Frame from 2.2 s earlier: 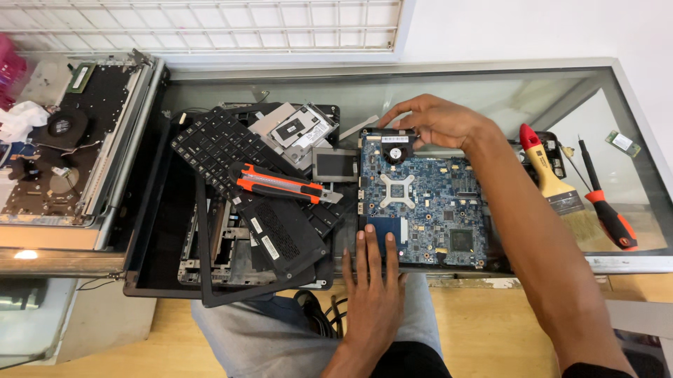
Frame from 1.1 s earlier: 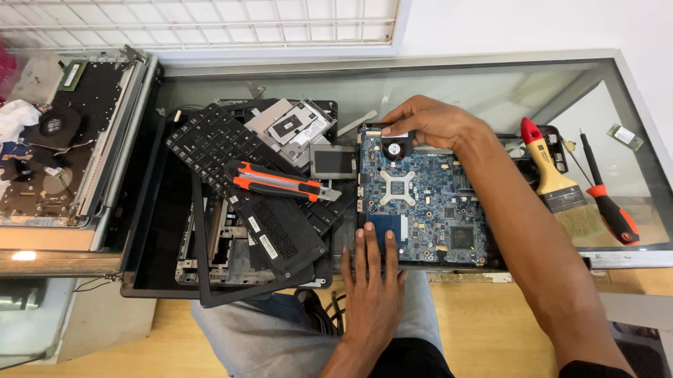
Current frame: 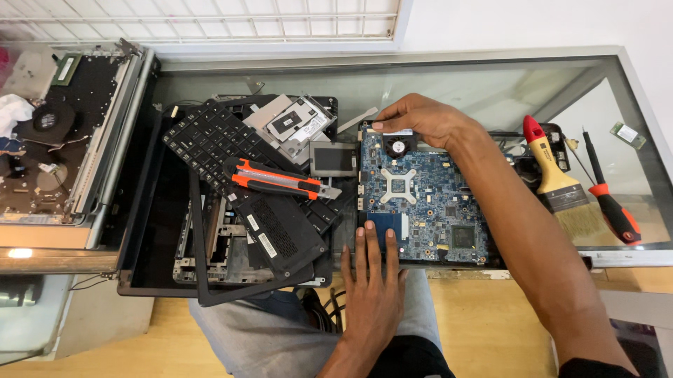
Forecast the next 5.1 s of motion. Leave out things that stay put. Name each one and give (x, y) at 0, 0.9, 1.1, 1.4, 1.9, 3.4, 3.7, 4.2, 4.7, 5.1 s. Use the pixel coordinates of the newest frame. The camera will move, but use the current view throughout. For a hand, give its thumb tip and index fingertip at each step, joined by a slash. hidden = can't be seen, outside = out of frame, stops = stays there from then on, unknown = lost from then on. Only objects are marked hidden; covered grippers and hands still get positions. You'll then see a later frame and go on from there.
left hand: (406, 269)/(391, 233) (405, 269)/(391, 232) (406, 268)/(391, 231) (406, 269)/(391, 232) (406, 269)/(392, 232) (398, 271)/(391, 232) (406, 289)/(400, 249) (378, 126)/(387, 112) (391, 122)/(378, 141) (393, 115)/(380, 117)
right hand: (374, 129)/(372, 129) (391, 138)/(380, 124) (391, 135)/(381, 123) (384, 130)/(378, 131) (382, 132)/(385, 140) (410, 141)/(393, 120) (415, 144)/(395, 120) (418, 117)/(403, 105) (407, 142)/(399, 107) (421, 137)/(407, 108)

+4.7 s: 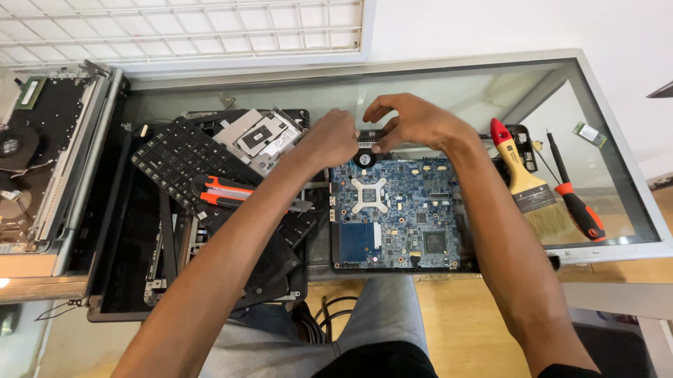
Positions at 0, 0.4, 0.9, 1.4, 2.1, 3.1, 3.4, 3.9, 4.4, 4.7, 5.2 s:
left hand: (361, 133)/(349, 152) (361, 127)/(349, 129) (357, 122)/(353, 131) (357, 123)/(354, 132) (351, 122)/(351, 132) (348, 120)/(353, 129) (346, 118)/(353, 127) (349, 119)/(355, 129) (351, 124)/(355, 129) (347, 117)/(353, 129) (361, 151)/(354, 130)
right hand: (375, 153)/(367, 119) (386, 149)/(372, 120) (379, 151)/(360, 131) (370, 149)/(353, 141) (377, 143)/(355, 122) (383, 145)/(374, 130) (382, 142)/(378, 137) (382, 143)/(374, 134) (380, 146)/(372, 135) (387, 142)/(372, 128) (378, 148)/(366, 129)

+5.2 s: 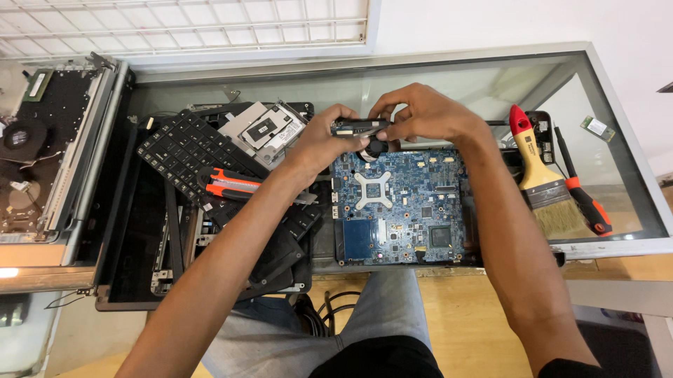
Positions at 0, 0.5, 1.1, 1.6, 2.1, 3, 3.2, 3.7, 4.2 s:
left hand: (367, 143)/(360, 122) (362, 145)/(359, 122) (348, 115)/(354, 114) (347, 108)/(354, 109) (353, 107)/(358, 113) (352, 113)/(356, 117) (354, 117)/(355, 121) (354, 140)/(352, 129) (346, 134)/(353, 129)
right hand: (384, 140)/(372, 120) (392, 126)/(378, 115) (396, 131)/(387, 124) (394, 122)/(382, 115) (377, 137)/(363, 110) (378, 137)/(361, 111) (381, 151)/(362, 121) (381, 148)/(362, 124) (372, 143)/(364, 124)

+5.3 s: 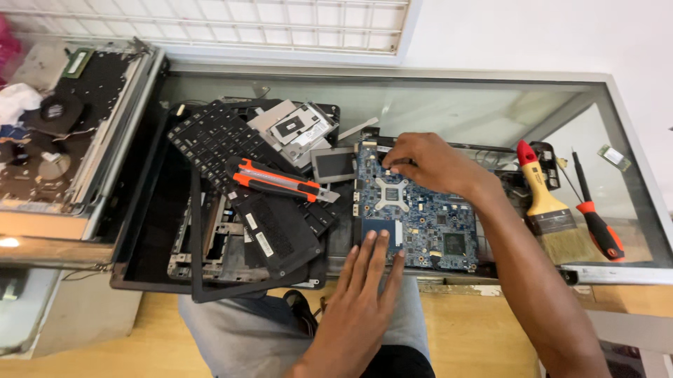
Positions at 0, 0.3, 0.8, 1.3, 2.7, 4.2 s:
blue laptop motherboard: (414, 213) (415, 214) (415, 213) (415, 213) (454, 199) (434, 212)
left hand: (375, 290)/(403, 250) (379, 285)/(402, 249) (376, 284)/(402, 250) (388, 296)/(394, 259) (343, 367)/(362, 365) (383, 257)/(394, 246)
right hand: (394, 169)/(383, 168) (389, 171)/(386, 168) (407, 162)/(393, 170) (395, 176)/(390, 170) (422, 136)/(449, 154) (401, 153)/(431, 167)

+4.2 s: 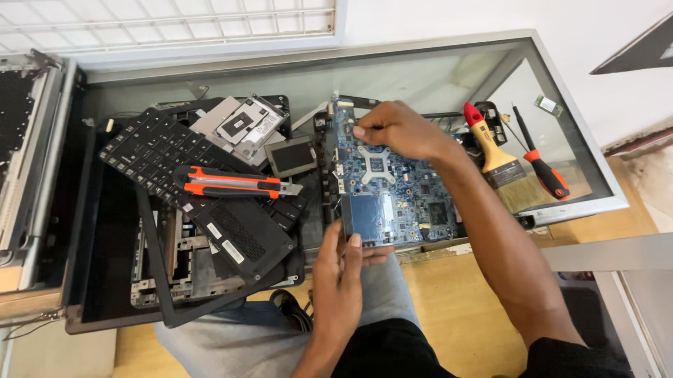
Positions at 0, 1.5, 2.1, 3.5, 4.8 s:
left hand: (354, 237)/(364, 224) (385, 238)/(359, 197) (369, 248)/(349, 214) (366, 248)/(351, 222) (352, 249)/(317, 227)
right hand: (355, 131)/(386, 140) (454, 234)/(458, 232) (476, 169)/(470, 157) (446, 146)/(446, 147) (484, 125)/(479, 123)

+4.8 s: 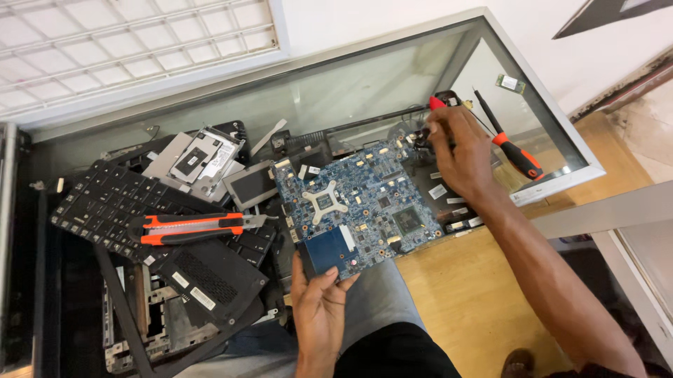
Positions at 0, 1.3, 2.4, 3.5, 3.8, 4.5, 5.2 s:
left hand: (327, 272)/(292, 251) (339, 271)/(322, 238) (340, 272)/(321, 238) (346, 275)/(321, 236) (340, 274)/(314, 236) (350, 277)/(317, 239) (358, 288)/(322, 248)
right hand: (437, 124)/(432, 122) (384, 144)/(420, 138) (433, 117)/(433, 114) (409, 164)/(411, 163) (419, 164)/(433, 157) (431, 248)/(434, 240) (399, 241)/(408, 232)

